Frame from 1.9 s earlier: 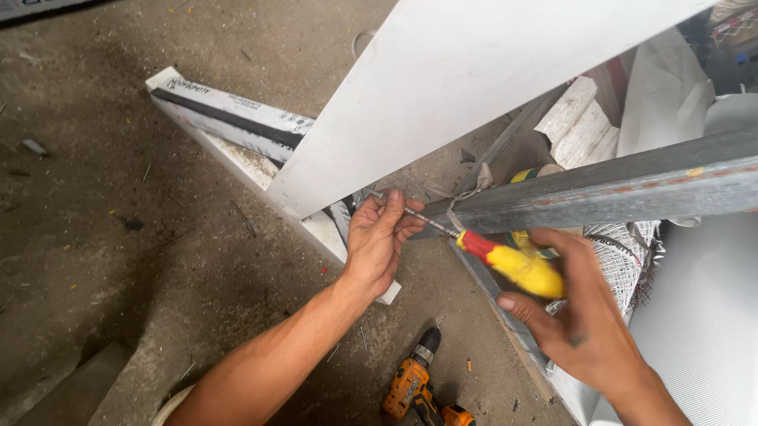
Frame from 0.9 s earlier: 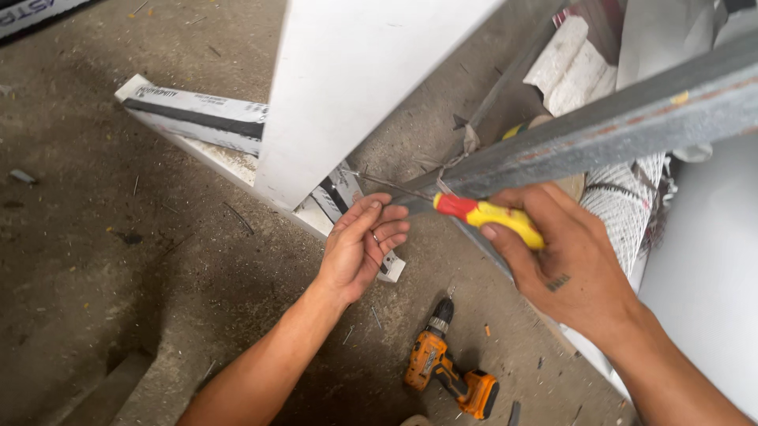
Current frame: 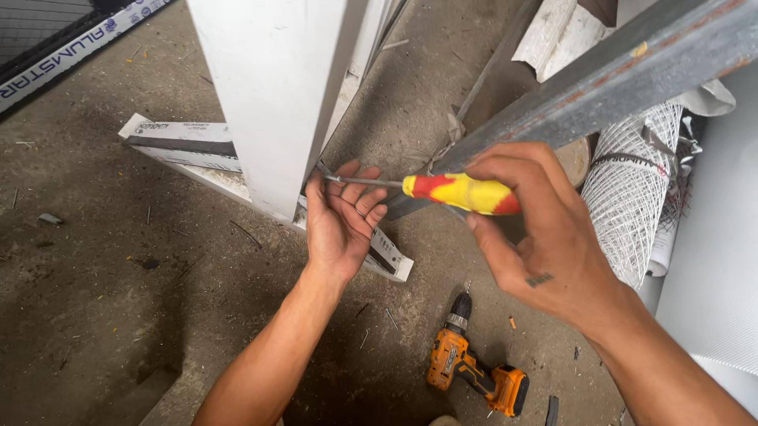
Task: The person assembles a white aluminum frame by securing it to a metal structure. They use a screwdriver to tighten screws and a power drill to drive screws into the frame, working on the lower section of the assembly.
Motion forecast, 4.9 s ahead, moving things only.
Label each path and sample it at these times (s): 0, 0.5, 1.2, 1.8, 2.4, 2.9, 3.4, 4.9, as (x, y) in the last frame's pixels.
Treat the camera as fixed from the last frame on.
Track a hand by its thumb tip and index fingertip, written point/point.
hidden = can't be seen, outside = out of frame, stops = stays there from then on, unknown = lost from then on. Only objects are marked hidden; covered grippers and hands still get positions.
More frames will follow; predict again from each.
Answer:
red and yellow screwdriver: (436, 188) (448, 200) (433, 196) (444, 219) (447, 226) (447, 237) (443, 226) (446, 227)
left hand: (315, 174)/(356, 165) (334, 178)/(357, 176) (333, 178)/(360, 174) (342, 177)/(372, 173) (346, 180)/(368, 185) (348, 181)/(364, 185) (341, 178)/(361, 184) (342, 177)/(365, 181)
right hand: (465, 212)/(480, 168) (489, 209)/(493, 186) (466, 225)/(473, 183) (467, 241)/(473, 212) (470, 244)/(468, 220) (457, 258)/(468, 219) (460, 235)/(458, 221) (444, 247)/(455, 211)

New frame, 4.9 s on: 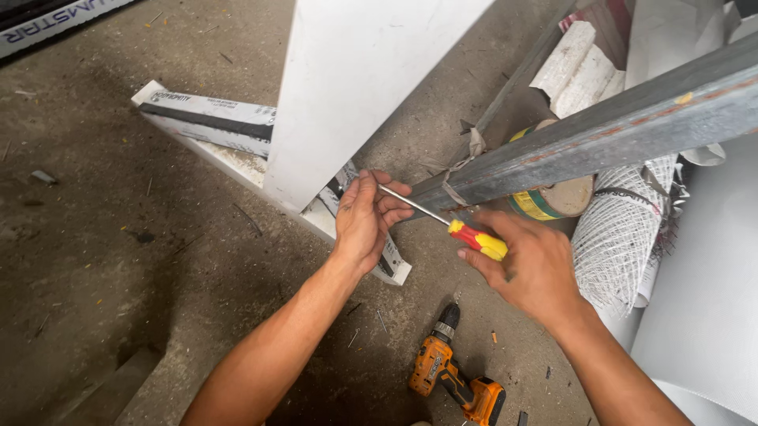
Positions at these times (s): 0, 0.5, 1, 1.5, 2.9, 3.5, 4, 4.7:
red and yellow screwdriver: (468, 235) (466, 230) (464, 257) (466, 238) (462, 240) (460, 241) (459, 237) (459, 231)
right hand: (464, 254)/(478, 220) (489, 247)/(469, 222) (483, 271)/(459, 237) (478, 265)/(475, 236) (480, 264)/(489, 246) (500, 245)/(481, 246) (499, 258)/(498, 234) (483, 257)/(488, 236)

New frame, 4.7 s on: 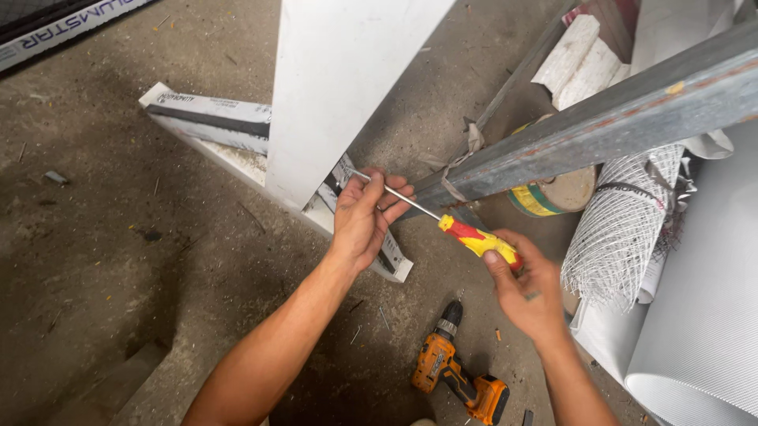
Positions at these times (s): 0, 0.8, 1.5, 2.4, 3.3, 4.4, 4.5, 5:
red and yellow screwdriver: (462, 232) (474, 226) (464, 232) (471, 224) (487, 245) (445, 253) (467, 265) (484, 244)
left hand: (374, 177)/(384, 176) (328, 59)/(335, 7) (321, 50)/(335, 17) (301, 60)/(322, 14) (472, 259)/(485, 222) (425, 263)/(435, 233) (455, 264)/(464, 243) (481, 242)/(483, 225)
right hand: (486, 258)/(492, 237) (493, 249)/(504, 222) (500, 250)/(507, 234) (500, 246)/(522, 226) (497, 261)/(515, 241) (458, 276)/(471, 250) (477, 283)/(496, 261) (493, 262)/(515, 246)

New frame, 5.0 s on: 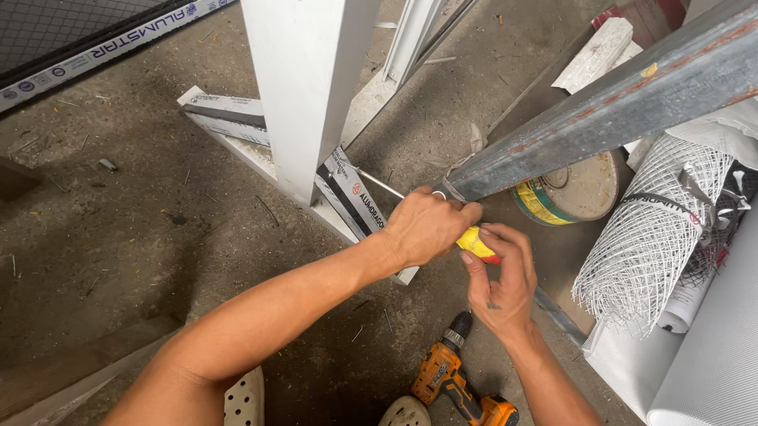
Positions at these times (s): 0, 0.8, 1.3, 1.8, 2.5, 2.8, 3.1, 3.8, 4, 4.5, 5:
red and yellow screwdriver: (459, 234) (460, 234) (464, 232) (458, 243) (455, 236) (447, 227) (447, 228) (454, 221) (447, 219) (459, 223) (451, 234)
left hand: (460, 234)/(462, 217) (463, 234)/(462, 217) (457, 236)/(470, 215) (448, 246)/(461, 216) (453, 238)/(471, 208) (438, 241)/(454, 214) (437, 235)/(446, 208) (441, 227)/(456, 200) (435, 226)/(451, 198) (441, 234)/(467, 200) (444, 243)/(459, 206)
right hand: (465, 252)/(485, 236) (464, 252)/(486, 237) (494, 225)/(476, 229) (467, 257)/(488, 228) (483, 234)/(473, 232) (461, 244)/(479, 223) (467, 260)/(497, 229) (485, 232)/(490, 211) (466, 242)/(488, 219) (479, 227)/(485, 214) (450, 247)/(476, 215)

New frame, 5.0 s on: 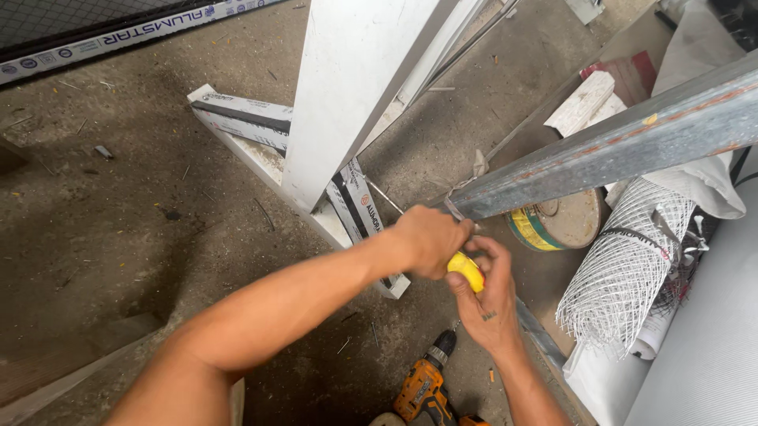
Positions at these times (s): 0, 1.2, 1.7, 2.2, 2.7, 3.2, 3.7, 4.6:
red and yellow screwdriver: (449, 259) (444, 245) (447, 252) (445, 244) (449, 245) (442, 248) stops
left hand: (440, 268)/(456, 233) (429, 247)/(444, 224) (434, 258)/(448, 227) (430, 247)/(442, 228) (435, 245)/(455, 223) (436, 248)/(455, 218) (430, 252)/(445, 221) (435, 246)/(446, 222)
right hand: (450, 271)/(476, 242) (476, 256)/(470, 244) (453, 277)/(481, 249) (461, 268)/(476, 253) (469, 251)/(476, 240) (470, 252)/(469, 237) (444, 271)/(471, 244) (452, 267)/(467, 249)

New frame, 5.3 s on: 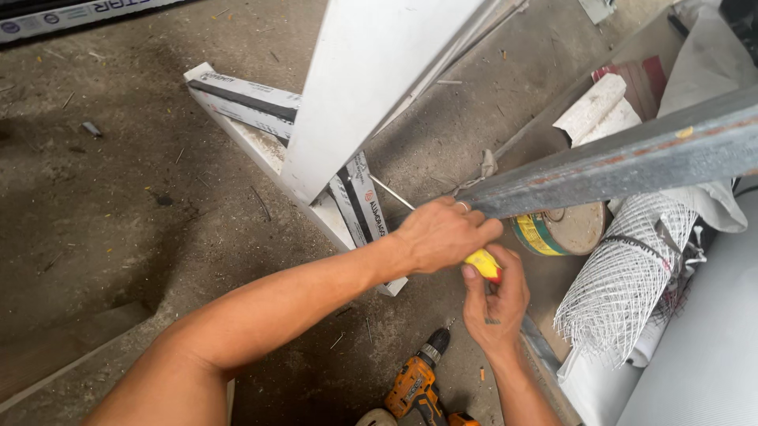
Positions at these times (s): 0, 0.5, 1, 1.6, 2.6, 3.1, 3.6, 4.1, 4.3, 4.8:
red and yellow screwdriver: (465, 253) (462, 249) (460, 252) (459, 253) (447, 238) (446, 237) (455, 222) (447, 225) (447, 230) (446, 223)
left hand: (473, 244)/(480, 231) (472, 242)/(476, 229) (468, 244)/(472, 232) (465, 242)/(471, 235) (432, 229)/(438, 219) (443, 231)/(444, 217) (440, 146)/(434, 123) (446, 66)/outside (446, 67)/outside (437, 72)/outside
right hand: (469, 264)/(486, 247) (462, 260)/(484, 242) (459, 262)/(481, 245) (459, 265)/(481, 247) (463, 252)/(475, 237) (474, 248)/(462, 246) (465, 252)/(507, 233) (468, 250)/(484, 230) (469, 257)/(481, 226) (455, 259)/(472, 228)

